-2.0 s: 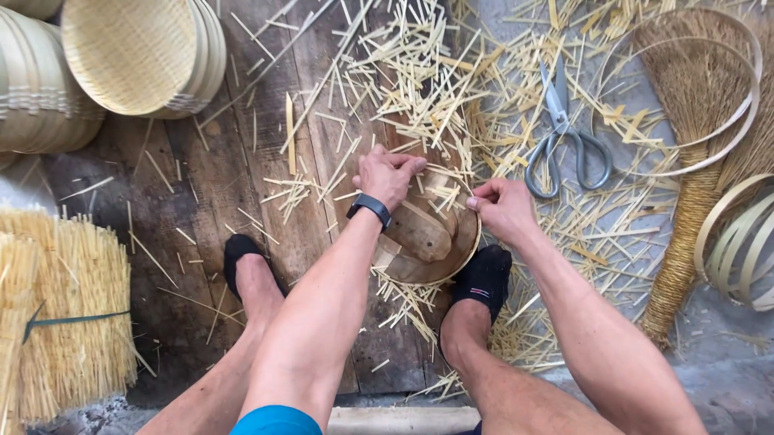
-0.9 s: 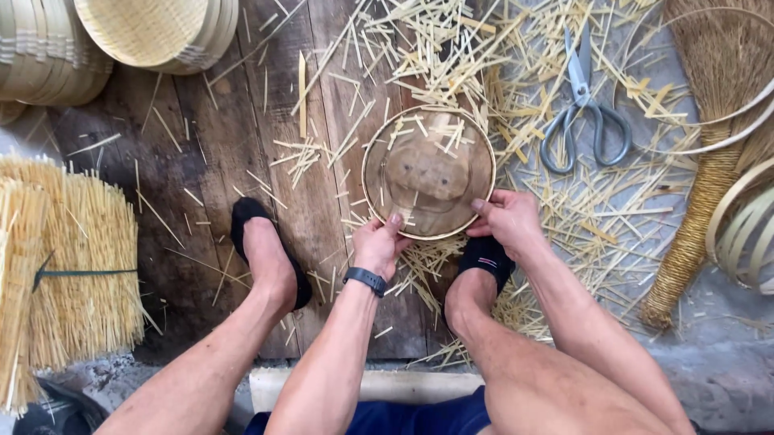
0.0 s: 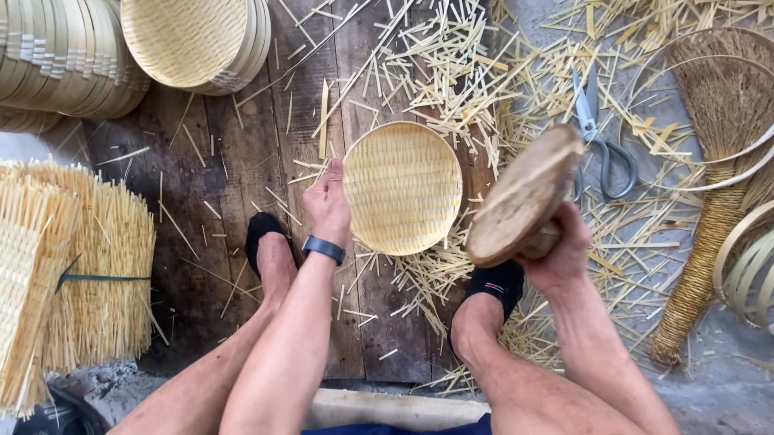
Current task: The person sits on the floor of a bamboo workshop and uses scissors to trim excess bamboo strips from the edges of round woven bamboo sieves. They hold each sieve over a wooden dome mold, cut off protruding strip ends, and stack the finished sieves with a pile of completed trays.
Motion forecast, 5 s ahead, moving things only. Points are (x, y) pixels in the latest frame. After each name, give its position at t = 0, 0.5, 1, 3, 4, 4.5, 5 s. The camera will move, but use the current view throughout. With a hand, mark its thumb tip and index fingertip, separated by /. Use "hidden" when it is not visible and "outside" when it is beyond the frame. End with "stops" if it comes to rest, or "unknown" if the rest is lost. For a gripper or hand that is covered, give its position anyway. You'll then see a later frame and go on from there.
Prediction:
round wooden mold with handle: (525, 197) (519, 212) (532, 216) hidden hidden hidden hidden
round woven bamboo sieve: (402, 188) (383, 164) (135, 11) (189, 57) stops
woven bamboo mat: hidden hidden outside (329, 176) (412, 195) (405, 192) (405, 192)
thin bamboo hoop: (709, 111) (709, 111) (709, 111) (709, 111) (741, 125) (719, 117) (521, 334)
left hand: (335, 162)/(354, 180) (430, 204)/(428, 182) (190, 84)/(199, 64) (333, 255)/(349, 229) (343, 198)/(304, 175) (441, 222)/(425, 183) (422, 258)/(451, 252)
right hand: (552, 196)/(511, 181) (546, 215)/(518, 208) (568, 216)/(541, 215) (521, 185)/(472, 185) (681, 217)/(691, 204) outside (493, 269)/(485, 237)

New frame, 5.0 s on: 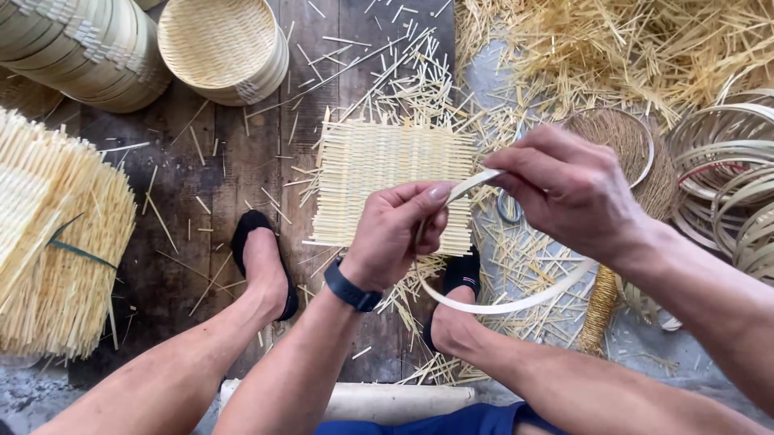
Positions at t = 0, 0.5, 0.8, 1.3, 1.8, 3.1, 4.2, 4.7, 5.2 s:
woven bamboo mat: (393, 185) (393, 185) (393, 185) (393, 185) (393, 185) (393, 185) (404, 166) (399, 186) (415, 149)
thin bamboo hoop: (508, 242) (470, 283) (422, 154) (398, 172) (400, 173) (404, 179) (405, 174) (398, 191) (412, 152)
left hand: (439, 189)/(456, 190) (415, 148)/(419, 215) (323, 131)/(360, 155) (318, 142)/(335, 152) (336, 160)/(335, 163) (350, 182)/(344, 176) (400, 128)/(398, 131) (385, 129)/(380, 142) (391, 190)/(400, 186)
right hand: (496, 184)/(495, 156) (432, 210)/(429, 200) (422, 218)/(425, 200) (467, 136)/(451, 140) (452, 171)/(454, 158) (454, 182)/(458, 176) (413, 140)/(415, 122) (454, 122)/(446, 121) (526, 201)/(525, 200)

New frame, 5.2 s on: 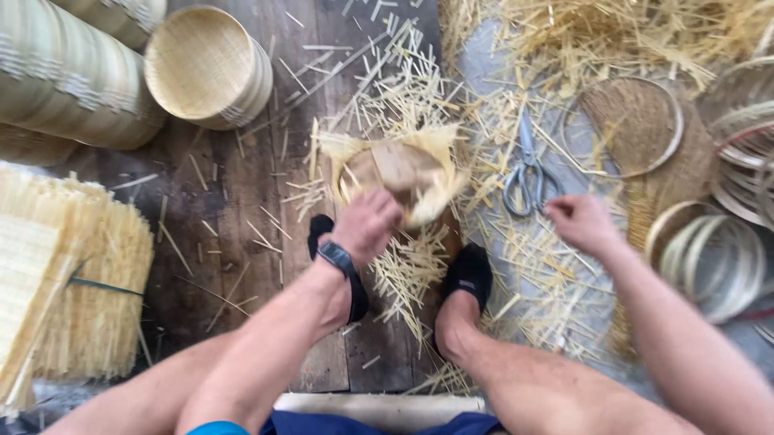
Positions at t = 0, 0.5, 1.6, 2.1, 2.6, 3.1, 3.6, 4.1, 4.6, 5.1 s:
round wooden mold with handle: (393, 175) (404, 193) (409, 220) (415, 220) (414, 217) (409, 218) (410, 227) (410, 221) (407, 216) (406, 214)
woven bamboo mat: (393, 178) (404, 195) (409, 221) (415, 221) (413, 218) (409, 219) (408, 225) (407, 220) stops
thin bamboo hoop: (393, 180) (404, 197) (409, 223) (415, 222) (414, 219) (409, 220) (408, 227) (408, 221) stops
large metal scissors: (530, 166) (544, 188) (477, 208) (477, 197) (483, 195) (485, 196) (468, 192) (468, 193) (482, 195) (480, 191)
left hand: (389, 215)/(394, 211) (416, 211)/(386, 173) (421, 241)/(421, 192) (410, 243)/(432, 199) (418, 251)/(424, 203) (436, 247)/(423, 195) (421, 242)/(403, 186) (413, 245)/(421, 193) (421, 252)/(425, 208) (436, 240)/(425, 207)
right hand: (548, 209)/(550, 207) (538, 229)/(555, 215) (483, 235)/(515, 223) (491, 214)/(518, 212) (507, 202)/(523, 208) (505, 203)/(522, 207) (487, 207)/(506, 197) (495, 211)/(510, 208) (513, 209)/(520, 209) (500, 206)/(520, 204)

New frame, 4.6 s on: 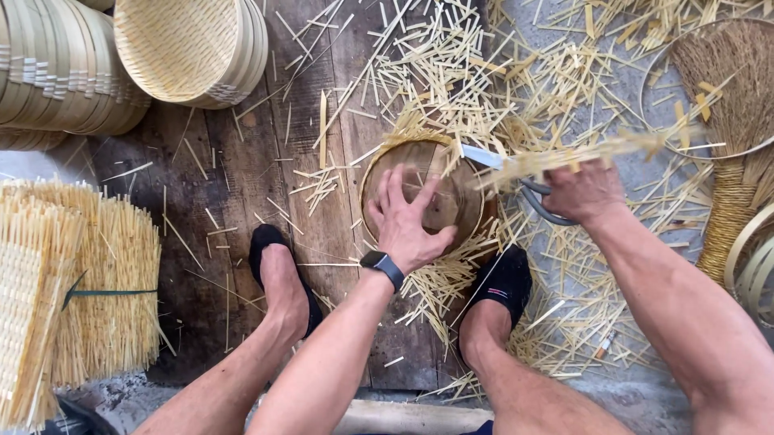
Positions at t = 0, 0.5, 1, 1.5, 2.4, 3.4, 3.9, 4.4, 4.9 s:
round wooden mold with handle: (423, 197) (423, 196) (430, 201) (423, 204) (423, 201) (457, 216) (453, 219) (455, 198) (440, 177)
woven bamboo mat: (423, 199) (423, 198) (430, 203) (423, 206) (423, 204) (457, 216) (453, 221) (455, 200) (433, 174)
thin bamboo hoop: (423, 199) (423, 198) (430, 203) (423, 206) (423, 204) (457, 216) (453, 221) (455, 200) (433, 174)
large metal scissors: (513, 169) (511, 166) (510, 158) (518, 179) (540, 159) (578, 143) stops
left hand: (441, 238)/(445, 187) (459, 225)/(445, 187) (447, 224)/(436, 163) (446, 225)/(428, 169) (414, 235)/(452, 193) (451, 152)/(441, 156) (390, 199)/(386, 200) (397, 222)/(398, 216) (392, 226)/(394, 225)
right hand: (547, 180)/(556, 179) (532, 177)/(557, 175) (520, 185)/(559, 163) (522, 209)/(562, 190) (548, 188)/(571, 189) (506, 197)/(513, 189) (502, 228)/(507, 226) (505, 222)/(499, 221) (480, 221)/(517, 191)

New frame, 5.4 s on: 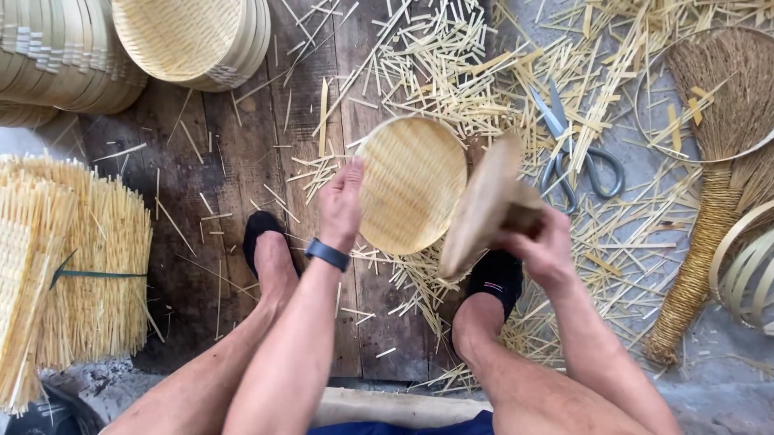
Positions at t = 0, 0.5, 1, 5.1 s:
round wooden mold with handle: (486, 205) (528, 205) (532, 214) (405, 186)
woven bamboo mat: (409, 185) (384, 173) outside (174, 50)
thin bamboo hoop: (409, 185) (384, 173) outside (174, 50)
left hand: (353, 161)/(367, 159) (413, 231)/(423, 205) (198, 60)/(206, 40) (30, 304)/outside
right hand: (497, 231)/(499, 206) (552, 231)/(543, 216) (560, 235)/(552, 224) unknown

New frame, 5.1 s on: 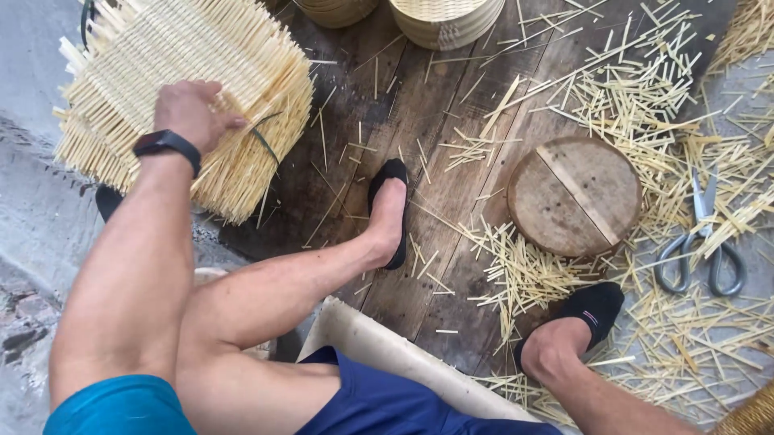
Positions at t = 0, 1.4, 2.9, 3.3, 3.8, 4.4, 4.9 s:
woven bamboo mat: (169, 85) (584, 215) (590, 210) stops
thin bamboo hoop: hidden outside (653, 225) (641, 215) (564, 216) stops
left hand: (243, 122)/(220, 98) (509, 194)/(498, 176) (605, 134)/(611, 159) (575, 124)/(570, 150) (518, 182)/(518, 172) stops

